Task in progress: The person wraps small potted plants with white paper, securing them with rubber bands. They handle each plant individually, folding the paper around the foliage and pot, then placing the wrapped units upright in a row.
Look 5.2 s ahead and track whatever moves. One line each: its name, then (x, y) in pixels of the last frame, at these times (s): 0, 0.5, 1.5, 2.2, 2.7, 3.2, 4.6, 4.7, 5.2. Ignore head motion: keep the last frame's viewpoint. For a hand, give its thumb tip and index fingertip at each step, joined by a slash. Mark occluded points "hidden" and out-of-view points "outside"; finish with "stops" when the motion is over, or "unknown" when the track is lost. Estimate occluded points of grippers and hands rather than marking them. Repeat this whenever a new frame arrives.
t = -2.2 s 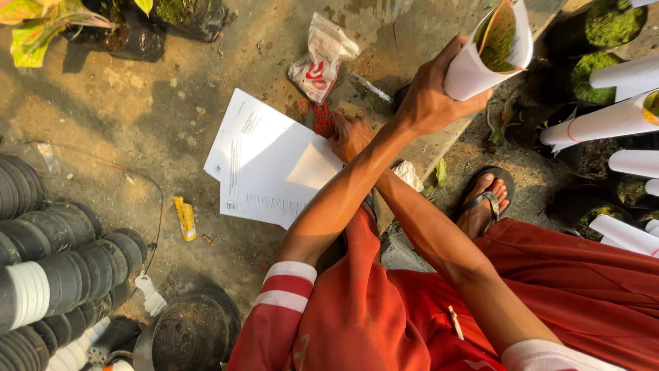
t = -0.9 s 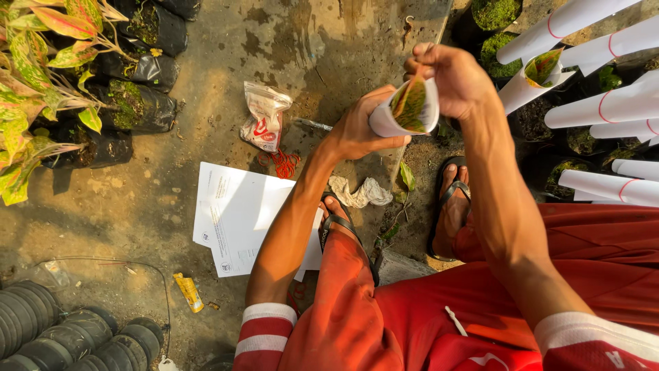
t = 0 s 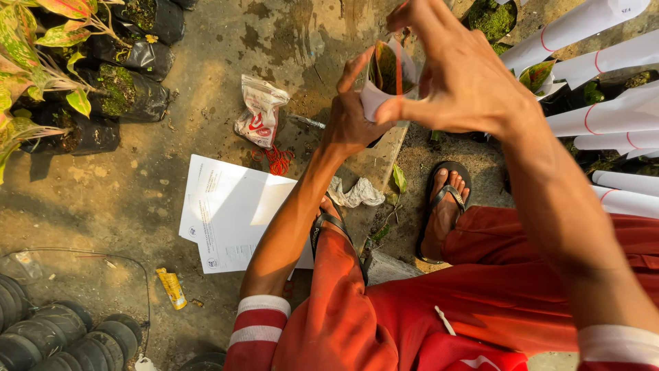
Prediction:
potted plant wrapped in white paper: (383, 91) (391, 90) (388, 87) (385, 87) (381, 93) (370, 97) outside stops
red rubber band: (399, 70) (371, 99) hidden hidden hidden hidden outside stops
left hand: (404, 113)/(365, 54) (404, 112)/(388, 71) (388, 116)/(378, 82) (400, 109)/(356, 55) (394, 113)/(359, 67) (395, 113)/(380, 84) (312, 182)/(315, 175) (296, 179)/(308, 185) (291, 182)/(290, 181)
right hand: (382, 118)/(403, 33) (386, 121)/(400, 36) (362, 109)/(398, 51) (356, 123)/(378, 69) (365, 122)/(377, 69) (399, 124)/(401, 129) (315, 38)/(315, 41) (250, 38)/(256, 43) outside

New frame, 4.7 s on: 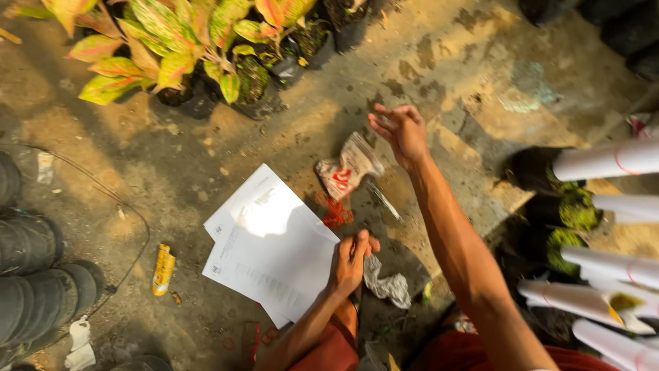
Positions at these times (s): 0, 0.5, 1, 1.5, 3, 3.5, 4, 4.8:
small potted plant with green and pink leaves: (348, 19) outside (472, 115) (444, 205) (462, 217) (455, 212) (457, 205) (462, 206)
crumpled white rag: (388, 285) (388, 285) (388, 285) (388, 285) (486, 264) (400, 264) (409, 262) (409, 262)
left hand: (369, 234)/(373, 245) (359, 233)/(357, 231) (364, 238)/(373, 243) (404, 244)/(403, 237) (447, 199)/(449, 188) (405, 174)/(425, 177) (419, 197)/(418, 189) (434, 192)/(414, 155)
right hand: (397, 107)/(398, 113) (353, 24)/(351, 30) (470, 142)/(462, 149) (435, 224)/(432, 235) (495, 265)/(487, 249) (404, 272)/(409, 264) (469, 188)/(476, 181) (508, 203)/(509, 193)

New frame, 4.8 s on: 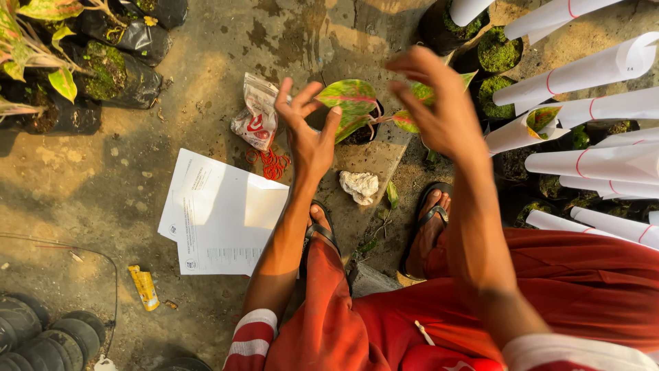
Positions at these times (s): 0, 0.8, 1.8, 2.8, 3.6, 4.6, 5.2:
small potted plant with green and pink leaves: (364, 115) (373, 110) (381, 108) (389, 110) (420, 70) (420, 70) (375, 104)
left hand: (335, 112)/(296, 82) (360, 109)/(355, 88) (381, 106)/(383, 89) (388, 107)/(386, 86) outside/(582, 320) (526, 197)/(531, 183) (350, 97)/(355, 84)
right hand: (402, 93)/(397, 82) (398, 111)/(403, 111) (394, 113)/(393, 110) (395, 112)/(394, 108) (338, 80)/(364, 93) (265, 149)/(282, 150) (389, 108)/(389, 103)

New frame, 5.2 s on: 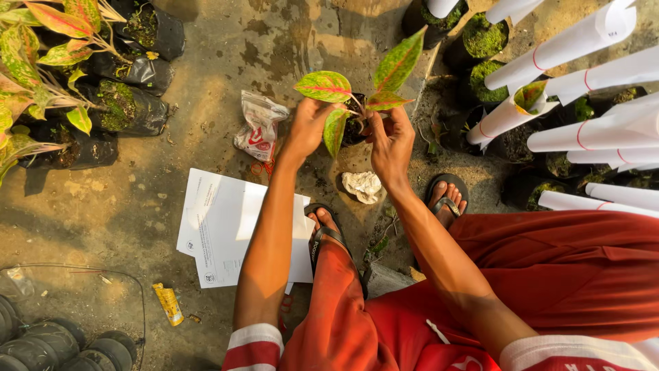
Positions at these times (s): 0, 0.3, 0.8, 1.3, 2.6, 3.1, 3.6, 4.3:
small potted plant with green and pink leaves: (355, 108) (357, 112) (372, 113) (365, 112) (364, 106) (352, 107) (343, 105) (353, 106)
left hand: (336, 106)/(340, 93) (352, 111)/(357, 99) (364, 119)/(366, 98) (345, 111)/(350, 102) (339, 110)/(340, 99) (328, 100)/(336, 89) (343, 103)/(345, 95) (350, 108)/(350, 102)
right hand: (371, 111)/(371, 107) (368, 108)/(369, 107) (375, 108)/(376, 106) (411, 164)/(428, 154) (406, 165)/(417, 173) (368, 100)/(365, 101) (352, 107)/(356, 104) (360, 107)/(359, 105)

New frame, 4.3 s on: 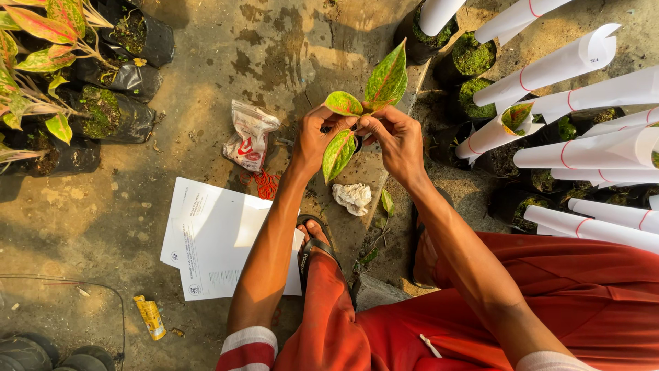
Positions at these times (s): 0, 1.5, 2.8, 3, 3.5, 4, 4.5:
left hand: (353, 118)/(353, 112) (354, 115)/(353, 94) (355, 108)/(341, 85) (355, 107)/(347, 100) (338, 109)/(338, 94) (336, 125)/(337, 116) (357, 129)/(357, 113)
right hand: (364, 118)/(362, 116) (369, 118)/(368, 118) (363, 115)/(360, 106) (364, 114)/(363, 106) (363, 114)/(366, 114) (359, 117)/(361, 116) (369, 127)/(373, 128)

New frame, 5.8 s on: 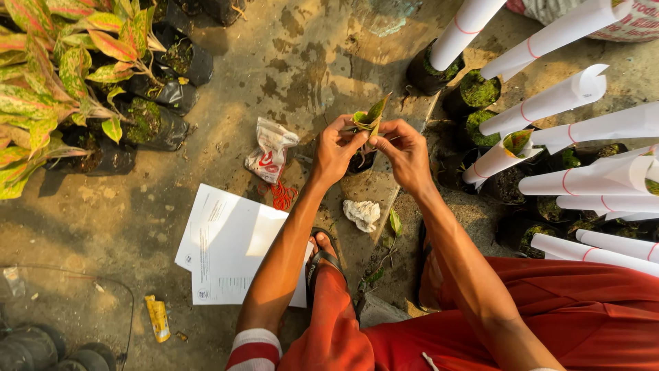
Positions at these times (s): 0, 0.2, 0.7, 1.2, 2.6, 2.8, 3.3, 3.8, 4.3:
white printed paper sheet: (237, 253) (237, 253) (237, 253) (237, 253) (512, 145) (512, 120) (486, 150) (438, 133) (425, 133)
left hand: (364, 134)/(363, 120) (366, 136)/(364, 125) (375, 138)/(369, 130) (380, 138)/(378, 128) (374, 142)/(370, 133) stops
right hand: (372, 139)/(373, 131) (371, 135)/(382, 129) (376, 179)/(381, 180) (291, 241)/(287, 234) (563, 151)/(562, 142) (593, 119)/(593, 113) (579, 120)/(582, 121) (417, 204)/(423, 209) (449, 133)/(464, 86)

